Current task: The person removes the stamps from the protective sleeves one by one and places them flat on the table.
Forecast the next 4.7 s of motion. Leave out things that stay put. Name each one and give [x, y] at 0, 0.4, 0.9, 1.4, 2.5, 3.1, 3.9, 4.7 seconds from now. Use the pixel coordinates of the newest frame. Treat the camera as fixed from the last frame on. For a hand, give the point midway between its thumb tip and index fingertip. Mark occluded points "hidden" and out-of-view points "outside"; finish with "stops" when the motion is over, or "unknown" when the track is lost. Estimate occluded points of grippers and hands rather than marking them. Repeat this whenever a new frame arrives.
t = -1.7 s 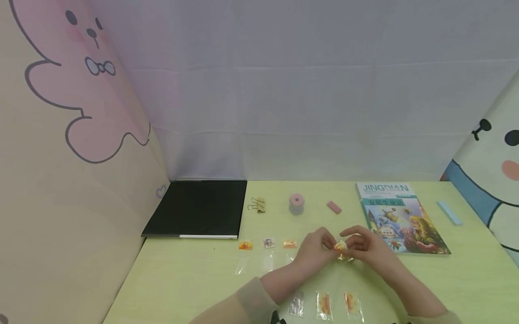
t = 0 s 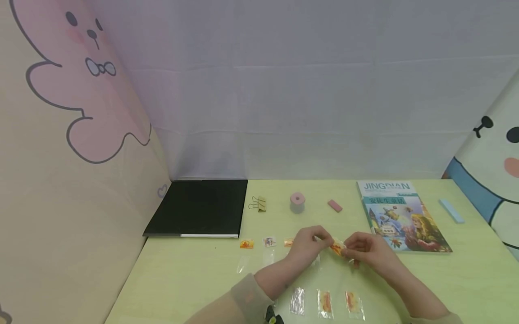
orange stamp: [337, 248] [331, 237] [335, 241] stops
clear plastic sleeve: [344, 253] [342, 251] [340, 260] stops
left hand: [331, 241] [326, 232] [330, 235] [332, 236] [325, 244] [284, 244] [243, 294] [245, 295]
right hand: [343, 250] [346, 251] [345, 261] [345, 263] [345, 264] [324, 259] [253, 293] [253, 295]

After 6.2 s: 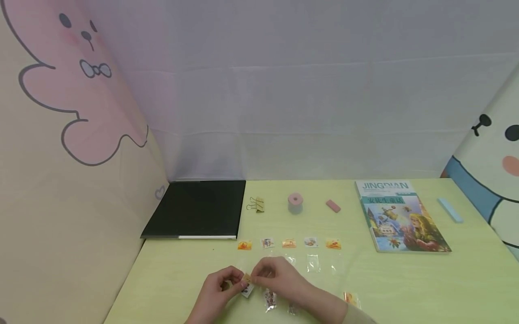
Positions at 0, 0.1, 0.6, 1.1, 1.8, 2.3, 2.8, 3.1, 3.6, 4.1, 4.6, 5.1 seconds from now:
clear plastic sleeve: [247, 288] [247, 288] [247, 288] [246, 288] [239, 303] [236, 313] [237, 313] [237, 312] [238, 313] hidden hidden hidden
left hand: [245, 280] [245, 280] [246, 281] [242, 286] [234, 302] [230, 314] [230, 313] [230, 311] [238, 303] [264, 292] [267, 297] [268, 298]
right hand: [250, 280] [250, 280] [251, 280] [255, 272] [251, 283] [248, 294] [250, 291] [250, 292] [258, 284] [274, 293] stops

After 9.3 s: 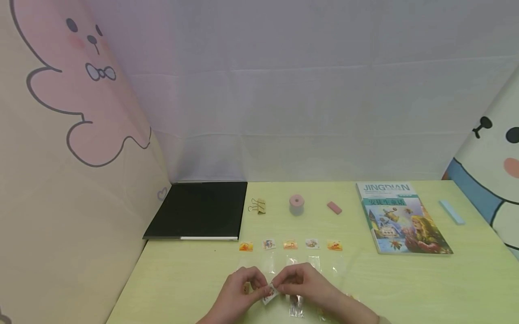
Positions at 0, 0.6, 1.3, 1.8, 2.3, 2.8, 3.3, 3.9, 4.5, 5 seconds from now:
white stamp with magenta picture: [269, 293] [270, 291] [275, 288] [278, 266] [270, 282] [265, 287] [266, 288] [266, 288] hidden hidden
clear plastic sleeve: [268, 295] [270, 293] [271, 296] [264, 297] [267, 310] [266, 310] [266, 311] [266, 311] hidden hidden
left hand: [268, 290] [268, 288] [267, 296] [259, 296] [260, 312] [257, 317] [257, 317] [256, 313] [277, 298] [290, 293]
right hand: [275, 288] [272, 288] [277, 283] [283, 265] [274, 284] [275, 292] [276, 291] [275, 290] [291, 285] [295, 297]

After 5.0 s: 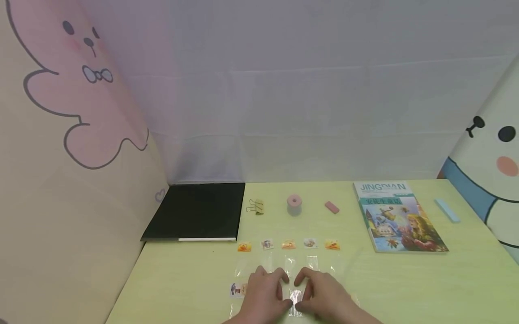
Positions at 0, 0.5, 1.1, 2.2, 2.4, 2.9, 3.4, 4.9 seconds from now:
pale pink stamp: [296, 302] [296, 302] [295, 302] [293, 284] stops
clear plastic sleeve: [296, 304] [296, 304] [295, 304] [293, 286] stops
left hand: [289, 293] [291, 296] [291, 295] [289, 281] stops
right hand: [293, 297] [293, 299] [293, 293] [296, 273] [295, 275] stops

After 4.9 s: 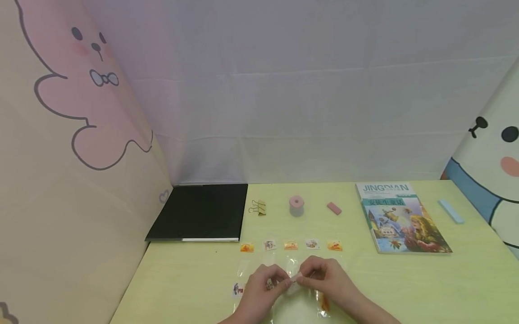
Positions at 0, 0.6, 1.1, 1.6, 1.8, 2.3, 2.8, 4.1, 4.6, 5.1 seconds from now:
pale pink stamp: [294, 283] [297, 266] [291, 285] [292, 290] [292, 290] [292, 290] [298, 290] hidden hidden hidden
clear plastic sleeve: [293, 286] [288, 298] [295, 312] [294, 312] [295, 313] [295, 312] [296, 315] hidden hidden hidden
orange stamp: [324, 303] [324, 303] [324, 303] [324, 303] [324, 303] [324, 303] [324, 303] [324, 300] [325, 303] [325, 292]
clear plastic sleeve: [324, 306] [324, 306] [324, 306] [324, 306] [324, 306] [324, 306] [324, 306] [324, 304] [325, 305] [324, 295]
left hand: [290, 281] [286, 295] [289, 317] [286, 318] [285, 318] [285, 318] [298, 303] [321, 299] [321, 300] [319, 286]
right hand: [298, 278] [305, 263] [299, 287] [301, 291] [302, 291] [302, 291] [312, 284] [323, 301] stops

